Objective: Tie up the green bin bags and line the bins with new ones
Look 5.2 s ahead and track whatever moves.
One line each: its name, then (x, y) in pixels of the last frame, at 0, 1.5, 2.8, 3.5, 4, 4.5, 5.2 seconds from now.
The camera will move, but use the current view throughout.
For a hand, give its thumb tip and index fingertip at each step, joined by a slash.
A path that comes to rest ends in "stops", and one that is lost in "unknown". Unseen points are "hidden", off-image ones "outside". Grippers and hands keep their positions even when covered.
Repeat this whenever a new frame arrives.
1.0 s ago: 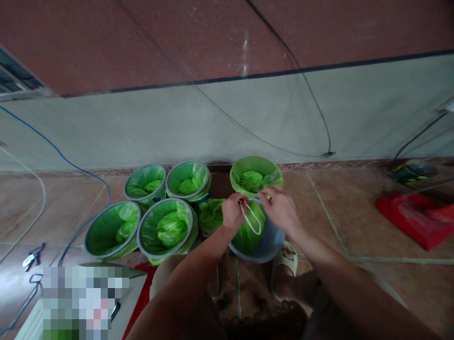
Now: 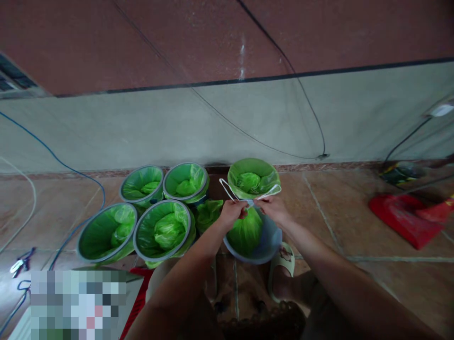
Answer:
left hand: (247, 203)/(245, 211) (251, 211)/(252, 208) (247, 208)/(251, 197) (249, 206)/(251, 206) (245, 209)/(246, 210) (243, 223)/(239, 206) (244, 198)/(246, 200)
right hand: (252, 199)/(252, 205) (254, 215)/(255, 218) (250, 207)/(245, 208) (252, 203)/(252, 209) (260, 203)/(259, 205) (265, 205)/(263, 207) (252, 230)/(242, 207)

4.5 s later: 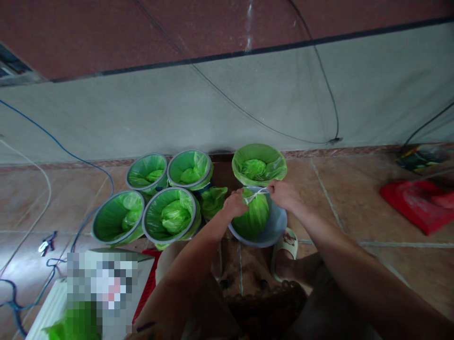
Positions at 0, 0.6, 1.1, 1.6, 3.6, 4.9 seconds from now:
green bin bag with white drawstring: (252, 214) (249, 213) (266, 219) (254, 227) (218, 164) (218, 164)
empty translucent green bin bag: hidden hidden hidden hidden (198, 181) (234, 216)
left hand: (247, 209)/(243, 192) (249, 184)/(251, 186) (262, 209)/(260, 193) (257, 198)/(261, 200) (218, 167)/(218, 156) (230, 194)/(245, 191)
right hand: (270, 191)/(268, 192) (256, 215)/(246, 193) (258, 182)/(259, 184) (250, 219)/(245, 203) (212, 168)/(214, 169) (297, 207)/(296, 199)

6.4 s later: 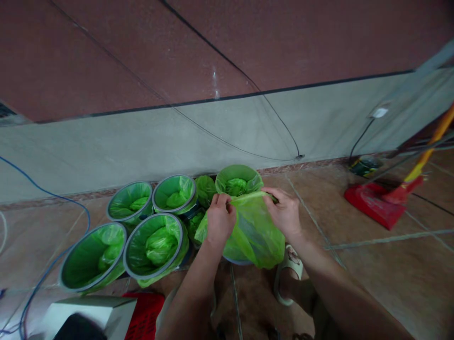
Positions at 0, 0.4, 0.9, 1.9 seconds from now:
empty translucent green bin bag: (250, 229) (242, 223) (228, 207) (232, 220)
left hand: (226, 206)/(232, 203) (203, 197)/(207, 190) (168, 197)/(169, 189) (172, 210)/(177, 208)
right hand: (266, 195)/(259, 191) (261, 199)/(255, 196) (283, 196)/(276, 188) unknown

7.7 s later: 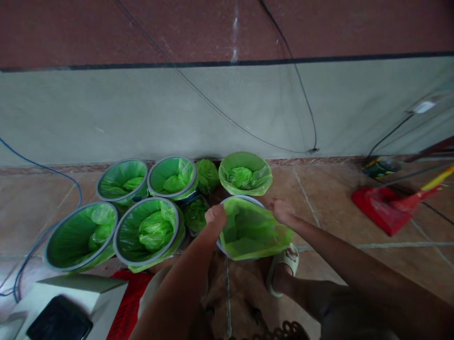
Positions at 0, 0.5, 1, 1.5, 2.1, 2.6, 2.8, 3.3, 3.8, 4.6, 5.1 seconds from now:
empty translucent green bin bag: (252, 230) (254, 230) (253, 228) (251, 242) (248, 235) (246, 235) (249, 243) (248, 233) (247, 221) (245, 221) (262, 232)
left hand: (220, 213)/(219, 213) (227, 208)/(230, 209) (213, 212)/(215, 211) (243, 214)/(241, 209) (219, 200)/(219, 202) (221, 212)/(221, 194) (248, 212)/(250, 198) (228, 200)/(229, 200) (226, 219)/(223, 202) (228, 200)/(229, 200) (223, 217)/(217, 212)
right hand: (271, 208)/(269, 211) (248, 207)/(236, 202) (269, 204)/(269, 204) (261, 211)/(256, 206) (273, 206)/(264, 200) (264, 203)/(261, 202) (252, 208)/(246, 207) (271, 206)/(265, 203) (279, 206)/(274, 206) (273, 211)/(267, 208) (288, 202)/(285, 204)

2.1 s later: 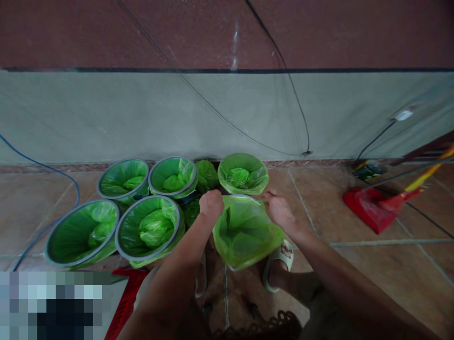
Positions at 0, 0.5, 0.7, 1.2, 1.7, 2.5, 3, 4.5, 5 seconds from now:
empty translucent green bin bag: (245, 230) (244, 230) (247, 237) (246, 228) (245, 217) (243, 217) (259, 227) (251, 234) (249, 226)
left hand: (218, 198)/(218, 200) (221, 209)/(220, 192) (246, 208)/(248, 195) (227, 197)/(228, 198) (225, 215)/(222, 200) (227, 197)/(228, 198) (222, 213)/(216, 209) (235, 206)/(237, 207) (224, 206)/(227, 203)
right hand: (269, 203)/(260, 198) (260, 200)/(257, 200) (249, 205)/(244, 204) (267, 203)/(262, 200) (274, 202)/(269, 203) (269, 207)/(263, 205) (283, 199)/(280, 201) (260, 215)/(258, 215) (263, 199)/(260, 204)

